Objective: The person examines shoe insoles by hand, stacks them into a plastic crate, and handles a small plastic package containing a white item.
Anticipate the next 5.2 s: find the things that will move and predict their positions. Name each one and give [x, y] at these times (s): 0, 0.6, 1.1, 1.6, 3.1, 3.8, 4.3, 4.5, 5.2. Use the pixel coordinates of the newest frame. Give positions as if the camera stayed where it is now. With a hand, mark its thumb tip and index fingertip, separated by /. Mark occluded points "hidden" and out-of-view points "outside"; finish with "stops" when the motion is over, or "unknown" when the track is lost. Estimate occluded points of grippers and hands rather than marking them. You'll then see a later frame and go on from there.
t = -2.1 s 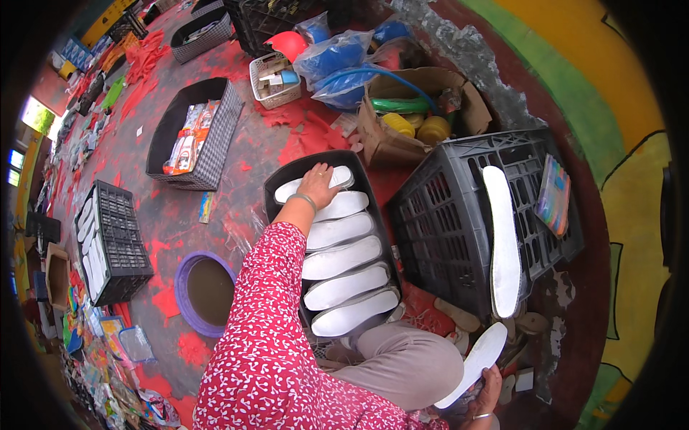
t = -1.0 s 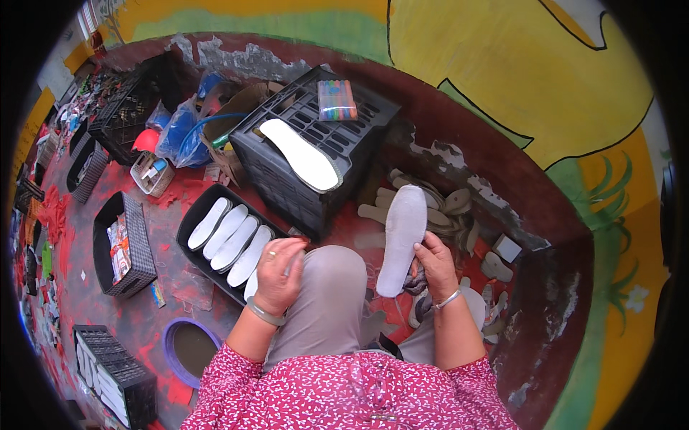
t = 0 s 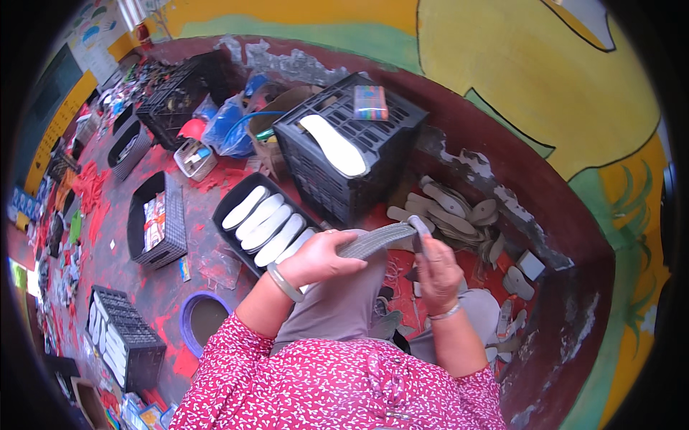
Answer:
white insole with grey underside: [371, 242] [265, 229] [227, 188] [251, 201] [245, 209] stops
grey cloth rag: [421, 232] [424, 263] [419, 269] hidden hidden [412, 272] [417, 275] stops
left hand: [363, 267]/[361, 235] [250, 237]/[275, 227] [232, 215]/[216, 200] [243, 217]/[241, 208] [262, 212]/[249, 208] [272, 211]/[270, 207] [345, 183]/[346, 157] [352, 183]/[354, 165] [352, 169]/[358, 161]
right hand: [423, 254]/[426, 237] [444, 245]/[445, 230] [436, 248]/[434, 235] [437, 252]/[435, 243] [429, 254]/[426, 248] [425, 254]/[422, 247] [420, 251]/[417, 244] [420, 250]/[417, 242] unknown

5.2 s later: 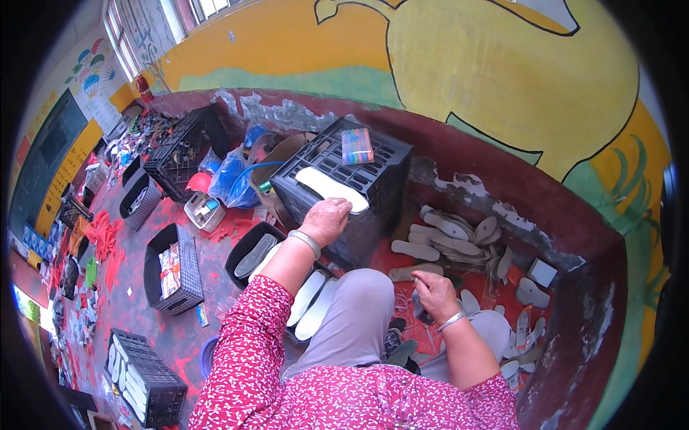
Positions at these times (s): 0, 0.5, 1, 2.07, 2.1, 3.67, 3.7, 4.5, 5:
white insole with red mark: [331, 188] [333, 186] [335, 217] [376, 273] [377, 273] [380, 260] [381, 262] [380, 270] [368, 275]
grey cloth rag: [420, 304] [421, 305] [427, 293] [406, 329] [406, 329] [406, 330] [411, 330] [416, 314] [417, 312]
left hand: [345, 213]/[349, 205] [361, 211]/[355, 205] [272, 201]/[288, 192] [388, 278]/[388, 270] [390, 279]/[388, 269] [371, 265]/[376, 260] [371, 265]/[375, 260] [324, 253]/[339, 248] [315, 262]/[322, 259]

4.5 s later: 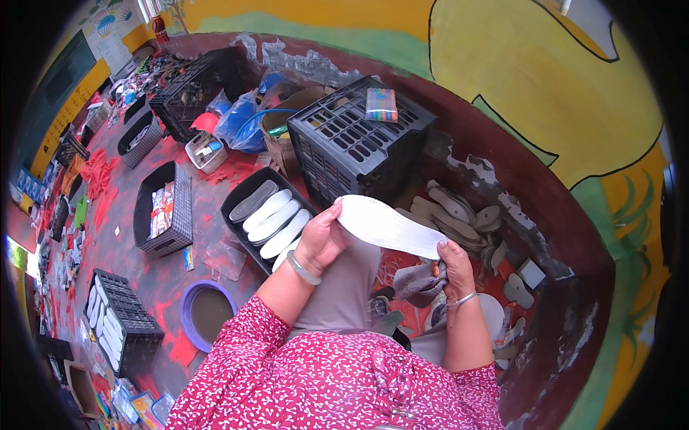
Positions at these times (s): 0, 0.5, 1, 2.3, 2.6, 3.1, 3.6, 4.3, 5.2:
white insole with red mark: [392, 228] [379, 231] [373, 224] [403, 250] [412, 286] [386, 217] [357, 194] [448, 257] [414, 269]
grey cloth rag: [418, 282] [421, 278] [410, 284] [420, 263] [435, 242] [407, 259] [404, 265] [482, 243] [444, 244]
left hand: [339, 200]/[355, 198] [327, 208]/[334, 207] [347, 226]/[354, 216] [396, 250]/[403, 244] [411, 282]/[416, 276] [381, 212]/[385, 206] [345, 190]/[350, 182] [429, 270]/[430, 253] [414, 266]/[414, 265]
right hand: [441, 242]/[434, 244] [430, 252]/[424, 247] [424, 252]/[418, 247] [414, 261]/[427, 236] [449, 246]/[449, 226] [404, 261]/[407, 240] [430, 251]/[415, 242] [488, 243]/[489, 231] [450, 237]/[447, 222]

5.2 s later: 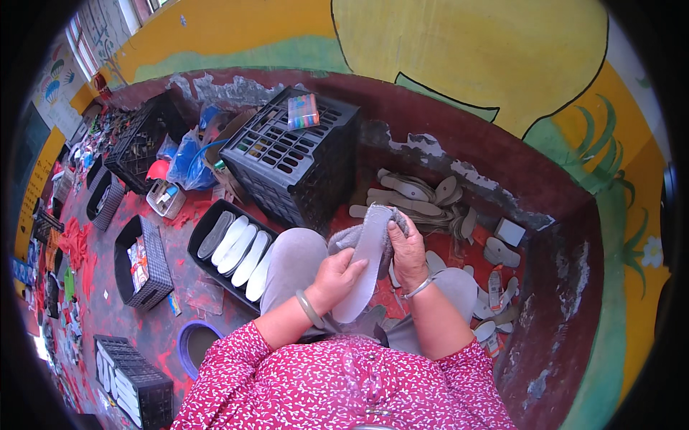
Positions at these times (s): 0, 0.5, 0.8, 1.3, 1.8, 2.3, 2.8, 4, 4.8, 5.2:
white insole with red mark: [364, 263] [278, 207] [200, 215] [192, 220] [205, 229] [214, 233] stops
grey cloth rag: [385, 231] [341, 272] [351, 272] [359, 269] [378, 285] hidden hidden [361, 288] [465, 229] [423, 250]
left hand: [363, 260]/[363, 259] [271, 207]/[275, 200] [199, 221]/[200, 216] [192, 228]/[188, 219] [215, 225]/[215, 222] [218, 231]/[216, 231] [224, 234]/[217, 224] [254, 248]/[251, 237] [352, 222]/[358, 220] [350, 215]/[356, 213]
right hand: [388, 223]/[384, 208] [339, 278]/[335, 259] [355, 265]/[353, 249] [361, 262]/[361, 251] [364, 263]/[363, 257] [373, 271]/[373, 263] [361, 268]/[365, 259] [354, 271]/[360, 277] [470, 206]/[463, 202] [432, 222]/[432, 227]

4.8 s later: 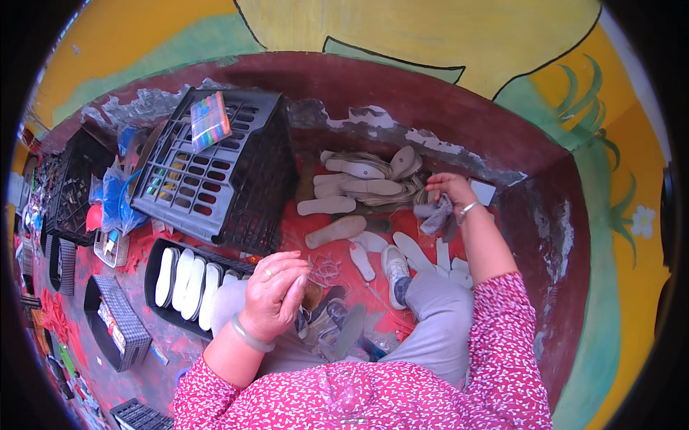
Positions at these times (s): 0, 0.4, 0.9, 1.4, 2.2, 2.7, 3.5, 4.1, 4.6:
grey cloth rag: [435, 214] [388, 231] [379, 222] [371, 234] [221, 244] [272, 278] hidden hidden hidden
loose stack of white insoles: [374, 192] [374, 192] [374, 192] [371, 202] [190, 173] [195, 184] stops
left hand: [300, 277]/[306, 272] [295, 265]/[302, 258] [298, 261]/[306, 259] [314, 270]/[315, 266] [339, 309]/[342, 301] [319, 324]/[319, 320] [325, 309]/[318, 305] [328, 301]/[325, 294] [332, 296]/[328, 288]
right hand: [437, 187]/[428, 182] [392, 199]/[392, 203] [391, 192]/[393, 197] [394, 208]/[393, 207] [224, 179]/[230, 175] [266, 202]/[258, 197] [412, 225]/[435, 211] [409, 218]/[434, 208] [412, 216]/[435, 210]

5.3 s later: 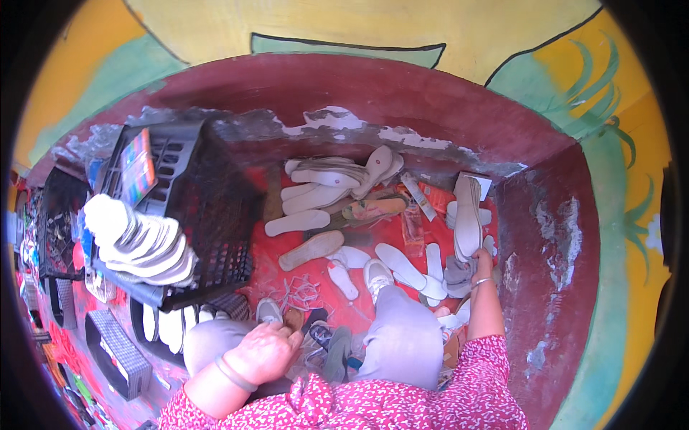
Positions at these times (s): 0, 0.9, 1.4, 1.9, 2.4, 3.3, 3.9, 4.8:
grey cloth rag: [459, 276] [164, 272] [222, 206] [390, 192] hidden hidden [394, 295] [339, 393]
tied bundle of white insoles: [467, 217] [87, 218] [141, 174] [148, 181] stops
long clear plastic package: [418, 197] [418, 197] [418, 197] [418, 197] [418, 197] [428, 198] [345, 242] [240, 372]
left hand: [299, 352]/[294, 342] [301, 337]/[305, 330] [305, 341]/[307, 333] [300, 343]/[296, 335] [303, 335]/[296, 325] [298, 314]/[291, 305] [298, 332]/[293, 321] [234, 309]/[242, 299]
right hand: [475, 252]/[473, 246] [132, 217]/[129, 222] [196, 152]/[197, 164] [384, 164]/[374, 167] [440, 239]/[442, 234] [429, 216]/[432, 218] [384, 272]/[373, 269] [316, 375]/[307, 361]

